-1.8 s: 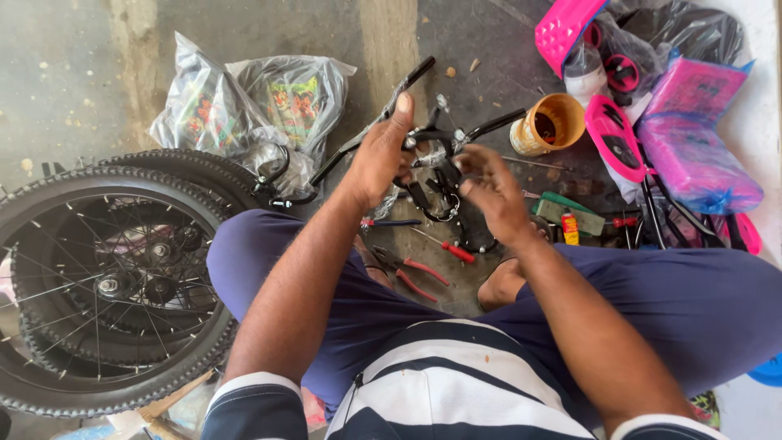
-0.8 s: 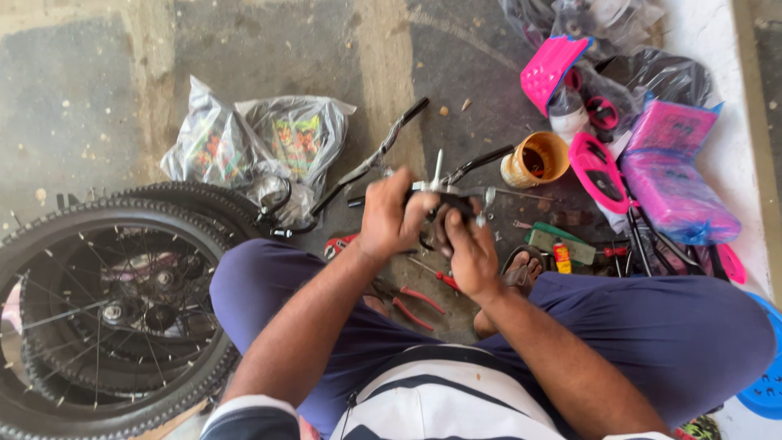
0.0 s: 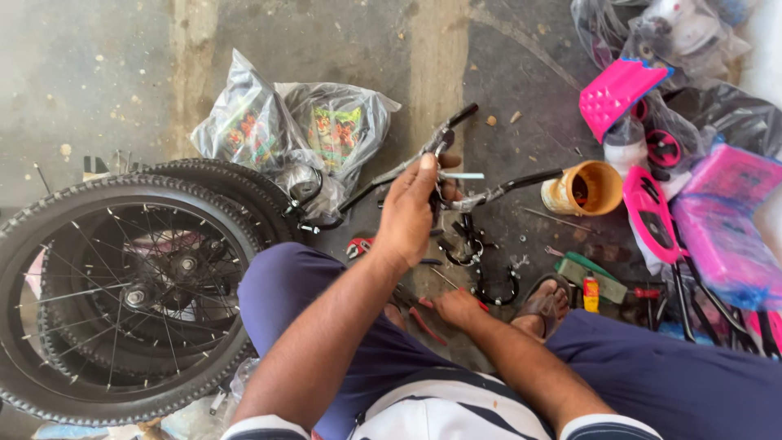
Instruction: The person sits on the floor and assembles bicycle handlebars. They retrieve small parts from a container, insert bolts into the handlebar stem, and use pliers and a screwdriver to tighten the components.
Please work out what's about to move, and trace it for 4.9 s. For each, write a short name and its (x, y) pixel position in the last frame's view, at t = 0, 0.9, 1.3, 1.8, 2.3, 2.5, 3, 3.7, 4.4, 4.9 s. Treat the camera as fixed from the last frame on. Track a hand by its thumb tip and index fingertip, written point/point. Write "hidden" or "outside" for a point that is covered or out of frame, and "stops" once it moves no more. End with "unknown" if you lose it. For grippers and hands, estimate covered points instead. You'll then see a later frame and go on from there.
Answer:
black bicycle brake caliper: (435, 171) (462, 175) (498, 206) (501, 213) (503, 214) (512, 208) (516, 209) (507, 216) (453, 188) (504, 204)
pink-handled pliers: (418, 310) (544, 292) (522, 247) (522, 254) (524, 260) (531, 270) (528, 273) (519, 262) (457, 273) (471, 309)
left hand: (427, 159)/(456, 164) (462, 162)/(475, 155) (507, 211)/(504, 197) (521, 229)/(507, 204) (519, 232)/(505, 210) (520, 229)/(511, 206) (522, 230)/(512, 206) (519, 228)/(508, 208) (466, 178)/(461, 180) (491, 195)/(492, 199)
right hand: (433, 308)/(436, 305) (533, 312)/(526, 290) (510, 285)/(513, 252) (499, 300)/(499, 292) (501, 312)/(500, 302) (511, 324)/(504, 309) (511, 327)/(503, 311) (489, 310)/(488, 294) (455, 296)/(461, 284) (508, 238)/(510, 215)

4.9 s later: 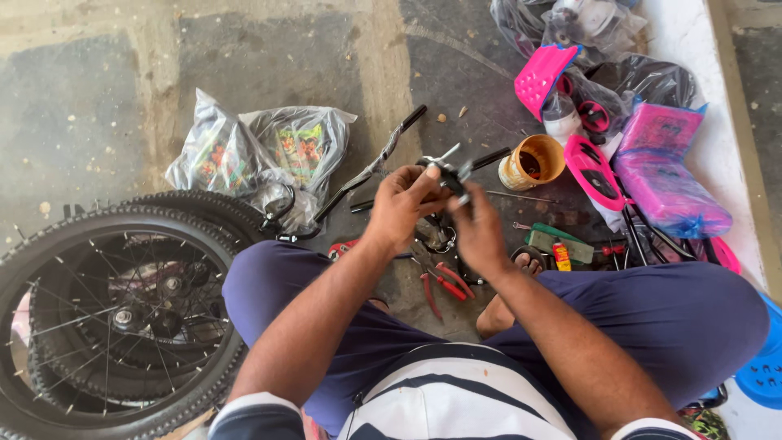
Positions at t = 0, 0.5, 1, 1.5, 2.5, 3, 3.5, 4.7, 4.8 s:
black bicycle brake caliper: (445, 176) (452, 180) (454, 178) (450, 177) (466, 185) (437, 193) (418, 168) (435, 182) (437, 186)
pink-handled pliers: (434, 280) (434, 280) (434, 280) (434, 280) (434, 280) (434, 280) (431, 289) (457, 216) (455, 218)
left hand: (431, 169)/(435, 175) (420, 166)/(428, 191) (424, 165)/(428, 190) (410, 164)/(420, 192) (470, 210)/(446, 183) (427, 174)/(440, 184) (408, 162)/(425, 170) (426, 173)/(440, 181) (427, 174)/(437, 183)
right hand: (452, 203)/(453, 186) (471, 194)/(455, 190) (467, 192)/(455, 192) (459, 199)/(451, 192) (468, 194)/(467, 184) (441, 222)/(451, 203) (427, 279)/(432, 273) (450, 238)/(458, 205) (450, 238)/(457, 207)

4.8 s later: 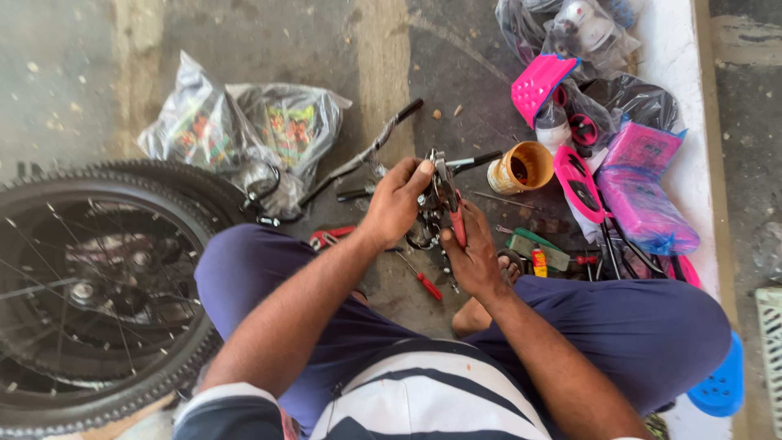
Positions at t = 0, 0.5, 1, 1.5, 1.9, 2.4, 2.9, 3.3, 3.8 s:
black bicycle brake caliper: (435, 178) (429, 187) (427, 183) (401, 161) (424, 188) (456, 169) (464, 173) (462, 168) (456, 226)
pink-handled pliers: (453, 213) (446, 213) (441, 213) (417, 262) (435, 292) stops
left hand: (428, 165)/(434, 175) (428, 161)/(435, 179) (428, 168)/(418, 170) (403, 144)/(405, 159) (416, 157)/(420, 173) (418, 156)/(434, 173) (435, 163)/(431, 189) (425, 162)/(425, 186) (450, 193)/(453, 169)
right hand: (443, 233)/(452, 201) (433, 235)/(439, 215) (432, 252)/(430, 244) (413, 281)/(421, 285) (427, 226)/(440, 196) (471, 202)/(459, 199) (472, 199)/(451, 205) (460, 206)/(454, 195) (475, 222)/(476, 199)

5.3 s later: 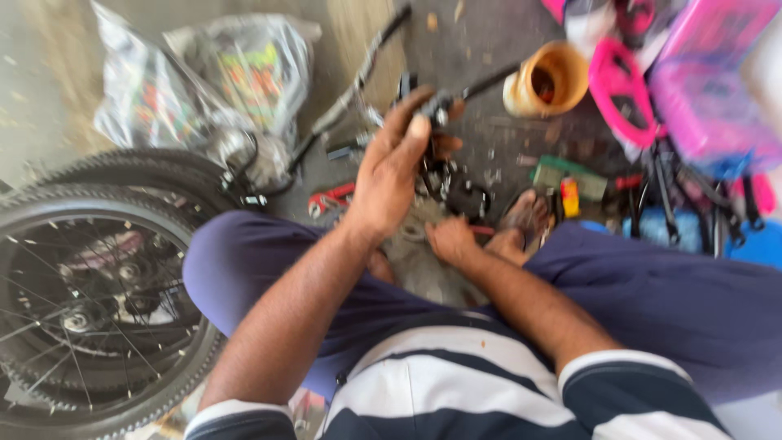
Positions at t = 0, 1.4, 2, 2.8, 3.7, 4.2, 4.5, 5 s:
black bicycle brake caliper: (428, 116) (415, 106) (414, 113) (381, 87) (416, 99) (414, 97) (415, 108) (422, 110)
pink-handled pliers: (447, 230) (487, 201) (493, 185) (474, 191) (545, 118) (515, 134) (492, 144) (588, 136)
left hand: (419, 123)/(431, 92) (454, 140)/(454, 100) (424, 123)/(429, 93) (382, 98)/(395, 69) (420, 115)/(424, 81) (423, 115)/(425, 80) (415, 115)/(422, 84) (412, 114)/(430, 93)
right hand: (429, 232)/(436, 231) (536, 244)/(492, 236) (491, 229)/(492, 194) (474, 233)/(472, 209) (522, 175)/(530, 140) (528, 182)/(534, 158) (522, 181)/(517, 167) (543, 170)/(554, 157)

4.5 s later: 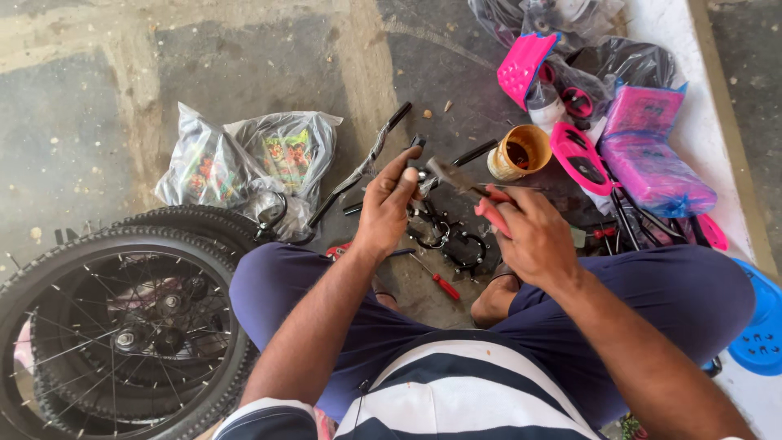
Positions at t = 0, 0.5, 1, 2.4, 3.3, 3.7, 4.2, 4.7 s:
black bicycle brake caliper: (415, 166) (421, 167) (417, 171) (396, 162) (401, 170) (421, 166) (424, 164) (398, 160)
pink-handled pliers: (479, 196) (553, 185) (549, 172) (475, 234) (488, 222) (505, 209) (557, 182) (476, 226)
left hand: (415, 171)/(420, 149) (413, 170)/(427, 156) (411, 167)/(424, 152) (425, 180)/(428, 153) (434, 185)/(436, 158) (425, 180)/(426, 153) (430, 185)/(426, 150) (411, 167)/(416, 145)
right hand: (501, 218)/(495, 205) (514, 206)/(521, 195) (514, 213)/(516, 207) (503, 251)/(463, 245) (488, 253)/(500, 222) (506, 251)/(509, 218) (520, 227)/(531, 203) (476, 265)/(480, 228)

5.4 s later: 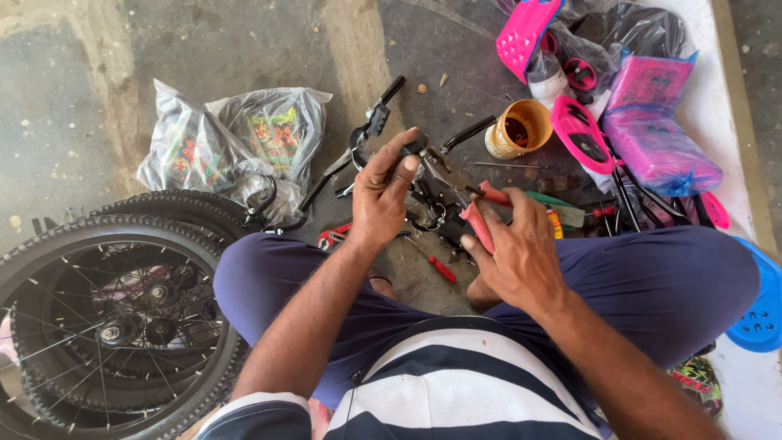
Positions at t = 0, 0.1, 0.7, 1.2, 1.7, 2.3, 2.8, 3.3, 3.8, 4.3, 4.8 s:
black bicycle brake caliper: (379, 143) (379, 143) (385, 143) (414, 170) (412, 181) (411, 179) (410, 181) (410, 178) (417, 183) (416, 186) (424, 187)
pink-handled pliers: (472, 200) (475, 198) (467, 214) (483, 170) (480, 150) (476, 178) (471, 184) (469, 182) (472, 191) (469, 185) (493, 165)
left hand: (415, 161)/(414, 134) (416, 161)/(415, 133) (416, 159)/(415, 130) (406, 153)/(425, 142) (406, 151)/(430, 155) (410, 158)/(424, 160) (409, 157)/(425, 161) (411, 153)/(424, 158) (417, 155)/(429, 166) (400, 145)/(417, 150) (391, 145)/(393, 142)
right hand: (465, 244)/(475, 203) (468, 240)/(481, 200) (470, 250)/(468, 222) (494, 200)/(491, 162) (499, 156)/(483, 130) (471, 191)/(481, 156) (463, 199)/(480, 176) (459, 199)/(473, 168) (463, 204)/(481, 181) (456, 197)/(438, 190) (457, 194)/(454, 198)

